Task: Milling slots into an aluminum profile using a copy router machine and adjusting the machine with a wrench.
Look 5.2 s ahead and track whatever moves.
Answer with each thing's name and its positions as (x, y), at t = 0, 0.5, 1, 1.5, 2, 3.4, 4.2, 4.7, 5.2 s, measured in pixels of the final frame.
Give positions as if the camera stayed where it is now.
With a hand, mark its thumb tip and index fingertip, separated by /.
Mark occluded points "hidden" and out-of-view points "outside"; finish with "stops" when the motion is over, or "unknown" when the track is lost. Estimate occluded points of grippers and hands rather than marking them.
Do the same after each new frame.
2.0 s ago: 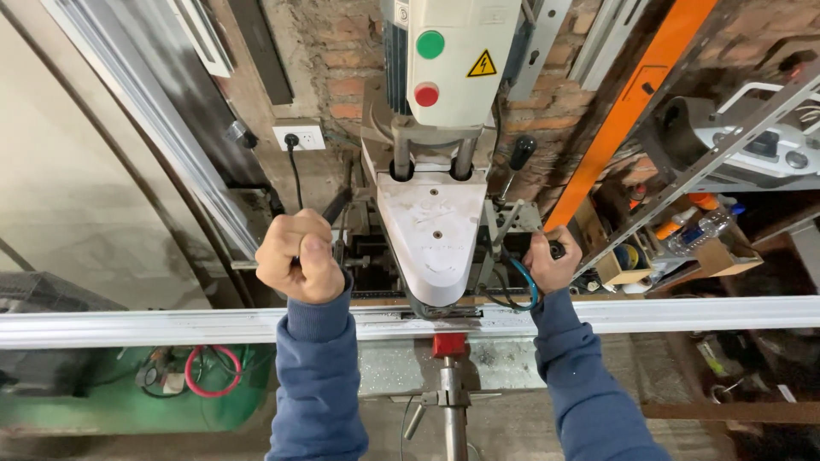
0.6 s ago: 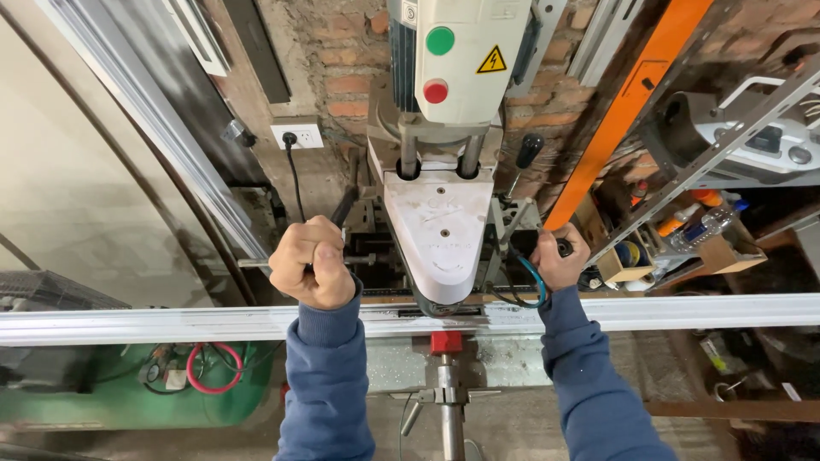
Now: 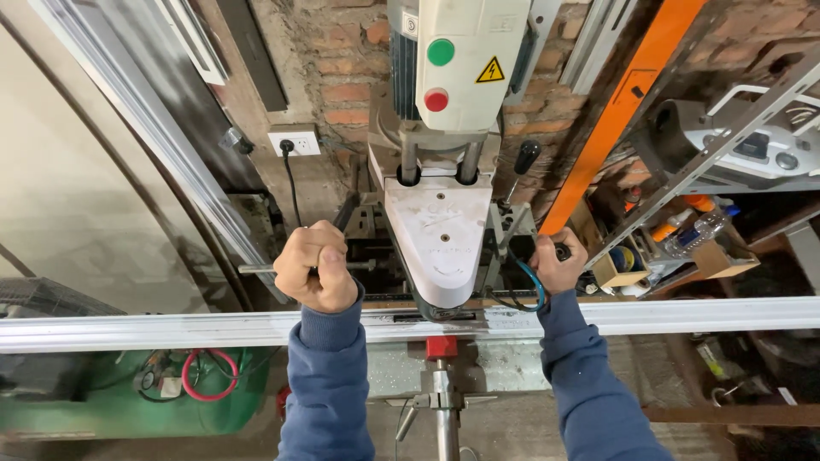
copy router head with white cover and motor: (442, 170) (445, 171) (454, 172) (464, 172) (468, 171) (472, 169) (472, 170) (472, 173) (466, 174)
long black lever with ball knob: (325, 252) (329, 254) (340, 255) (353, 253) (359, 252) (365, 249) (363, 249) (365, 250) (357, 253)
black guide handle with blue hose: (561, 252) (563, 254) (572, 254) (581, 254) (586, 252) (591, 252) (591, 251) (592, 255) (586, 256)
left hand: (329, 245)/(332, 260) (335, 246)/(334, 261) (345, 248)/(346, 260) (362, 248)/(360, 260) (368, 247)/(367, 261) (377, 243)/(373, 259) (379, 241)/(374, 258) (381, 243)/(374, 257) (372, 245)/(365, 259)
right hand: (545, 236)/(545, 249) (546, 236)/(547, 250) (555, 236)/(557, 249) (562, 236)/(567, 250) (567, 235)/(572, 250) stops

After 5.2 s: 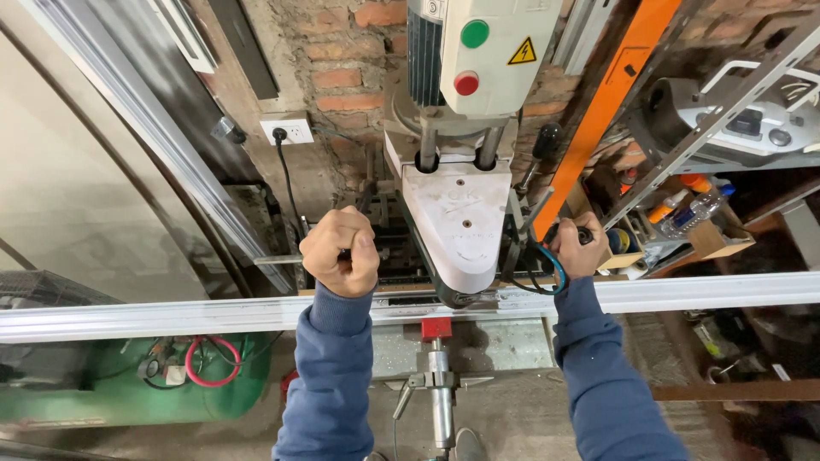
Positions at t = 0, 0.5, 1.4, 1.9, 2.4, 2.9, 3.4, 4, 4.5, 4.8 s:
copy router head with white cover and motor: (461, 155) (448, 156) (434, 154) (427, 152) (424, 150) (425, 152) (424, 154) (424, 152) stops
long black lever with ball knob: (350, 236) (335, 235) (317, 231) (308, 230) (304, 229) (305, 229) (307, 232) (309, 230) stops
black guide handle with blue hose: (583, 237) (573, 236) (560, 236) (553, 234) stops
left hand: (365, 227)/(358, 242) (349, 225)/(343, 240) (329, 222)/(324, 239) (319, 217)/(311, 238) (314, 219)/(308, 238) (314, 219)/(310, 239) (316, 217)/(311, 236) (317, 217)/(312, 238) (320, 217)/(316, 236) (325, 217)/(320, 237)
right hand: (565, 220)/(570, 234) (554, 220)/(559, 234) (544, 220)/(547, 232) (536, 216)/(539, 229) stops

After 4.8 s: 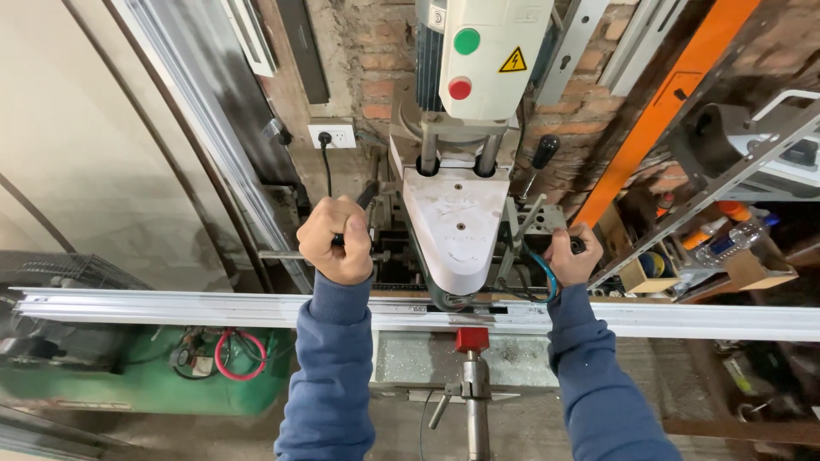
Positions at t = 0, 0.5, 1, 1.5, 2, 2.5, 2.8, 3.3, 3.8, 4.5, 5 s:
copy router head with white cover and motor: (459, 160) (465, 162) (469, 162) (473, 162) (479, 163) (481, 165) (481, 163) (488, 164) (495, 166) (502, 158) (496, 143)
long black lever with ball knob: (347, 224) (352, 226) (353, 225) (359, 225) (365, 227) (367, 229) (368, 227) (375, 227) (381, 229) (377, 159) (363, 86)
black guide handle with blue hose: (577, 246) (582, 248) (586, 249) (590, 250) (596, 250) (599, 250) (601, 249) (607, 249) (612, 251) (625, 243) (624, 234)
left hand: (357, 213)/(351, 232) (360, 215)/(357, 232) (360, 214)/(357, 232) (367, 216)/(364, 232) (374, 216)/(371, 232) (379, 217)/(375, 234) (379, 216)/(375, 233) (389, 217)/(382, 235) (395, 219)/(390, 236) (393, 138)/(387, 158) (502, 90)/(471, 71)
right hand: (561, 228)/(561, 243) (565, 230)/(567, 244) (568, 232)/(569, 246) (573, 232)/(574, 245) (579, 232)/(577, 242) (581, 232)/(582, 246) (583, 231)/(584, 245) (589, 231)/(590, 245) (594, 232)/(597, 247) (602, 228)/(604, 242) (604, 214)/(607, 227)

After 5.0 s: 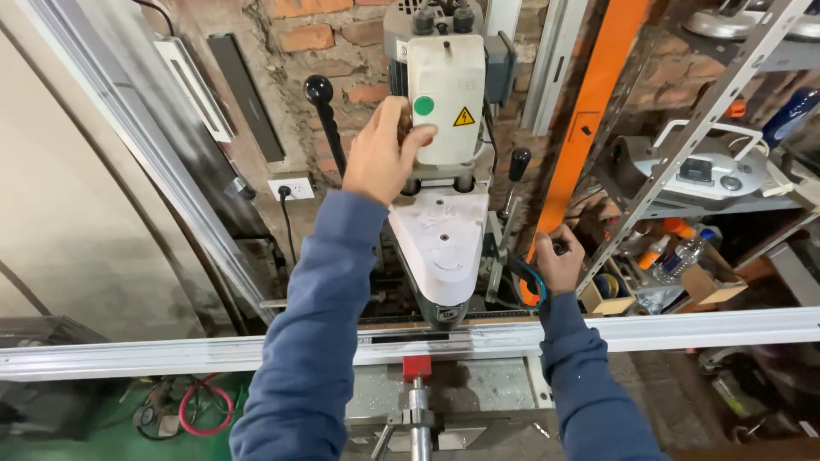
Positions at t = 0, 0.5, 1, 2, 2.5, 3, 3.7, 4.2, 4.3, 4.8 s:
copy router head with white cover and motor: (441, 177) (436, 182) (425, 182) (415, 183) (421, 187) stops
black guide handle with blue hose: (559, 247) (556, 251) (547, 252) (535, 255) (541, 257) stops
small metal clamp lever: (382, 442) (382, 442) (382, 442) (416, 450) stops
left hand: (430, 129)/(406, 117) (383, 217)/(368, 203) (327, 402)/(335, 400) (408, 415)/(404, 407) (340, 382)/(328, 362) (329, 377)/(321, 356) (333, 367)/(306, 334) (331, 374)/(298, 339) stops
right hand: (542, 233)/(547, 244) (537, 233)/(540, 248) (530, 230)/(534, 244) (528, 270)/(532, 255) (561, 397)/(578, 376) (560, 373)/(578, 346) (548, 384)/(566, 356) outside outside outside

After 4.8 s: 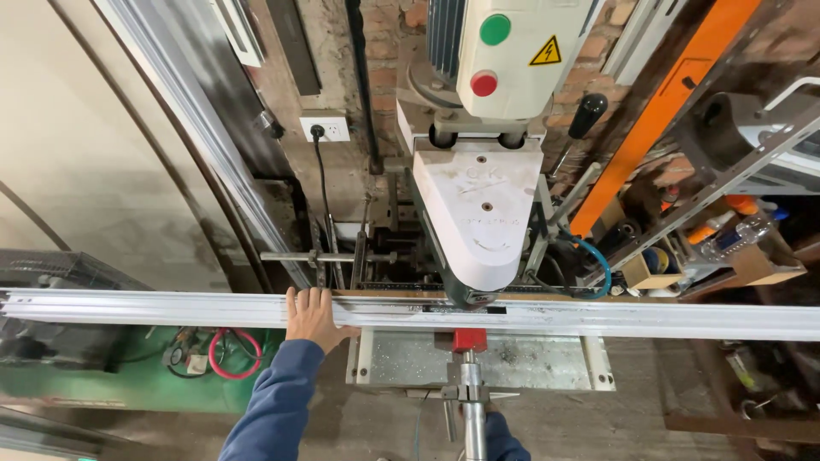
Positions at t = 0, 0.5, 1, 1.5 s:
right hand: (454, 447)/(447, 440) (578, 370)/(582, 357) (580, 328)/(600, 293) (578, 322)/(599, 286)

